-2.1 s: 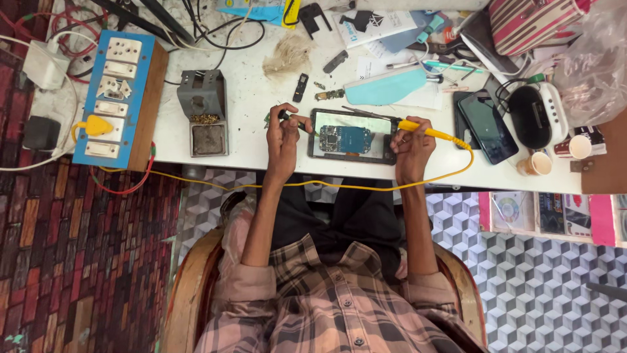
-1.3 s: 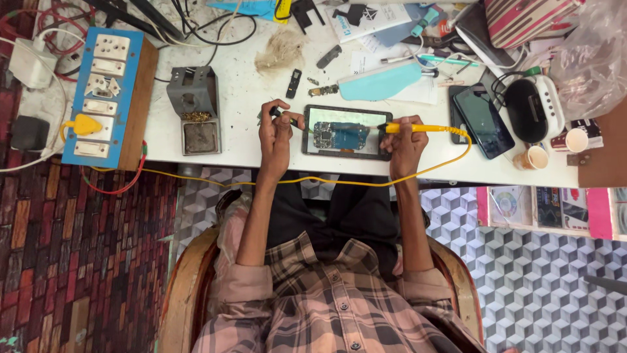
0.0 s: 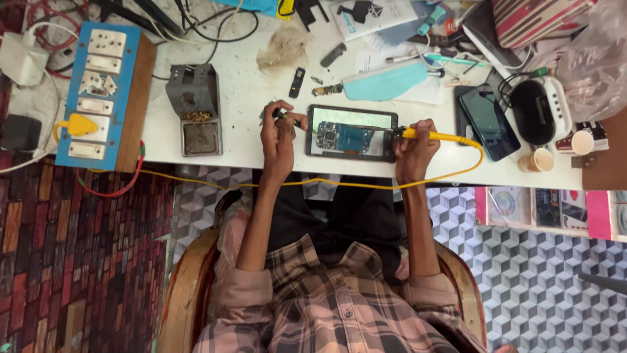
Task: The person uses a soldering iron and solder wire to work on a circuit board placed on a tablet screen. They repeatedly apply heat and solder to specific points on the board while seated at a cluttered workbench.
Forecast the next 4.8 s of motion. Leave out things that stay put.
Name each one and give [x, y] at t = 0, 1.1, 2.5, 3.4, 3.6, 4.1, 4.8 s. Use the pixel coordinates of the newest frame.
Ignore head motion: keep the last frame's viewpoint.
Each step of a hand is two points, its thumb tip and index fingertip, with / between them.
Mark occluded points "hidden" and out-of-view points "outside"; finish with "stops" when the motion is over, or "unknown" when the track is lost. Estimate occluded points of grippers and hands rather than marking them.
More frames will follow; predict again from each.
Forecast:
right hand: [425, 122]/[416, 129] [417, 129]/[410, 120] [450, 124]/[426, 130] [417, 122]/[408, 132] [425, 121]/[412, 131] [430, 126]/[415, 130] [417, 124]/[409, 130]

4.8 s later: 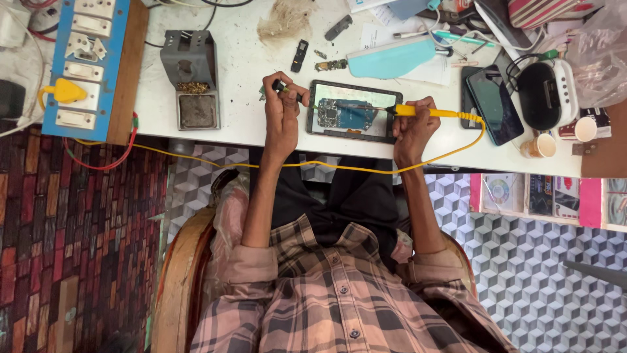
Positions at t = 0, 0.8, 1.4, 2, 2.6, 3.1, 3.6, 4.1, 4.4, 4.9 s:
yellow soldering iron: [406, 110] [405, 109] [406, 108] [406, 109] [413, 106] [420, 98] [421, 102] [420, 100] [421, 101] [430, 104]
right hand: [421, 103]/[413, 109] [422, 100]/[411, 108] [423, 99]/[412, 108] [424, 99]/[413, 107] [439, 103]/[416, 101] [429, 102]/[424, 95] [439, 105]/[424, 96] [437, 103]/[423, 95] [439, 105]/[425, 95] [453, 107]/[433, 97]

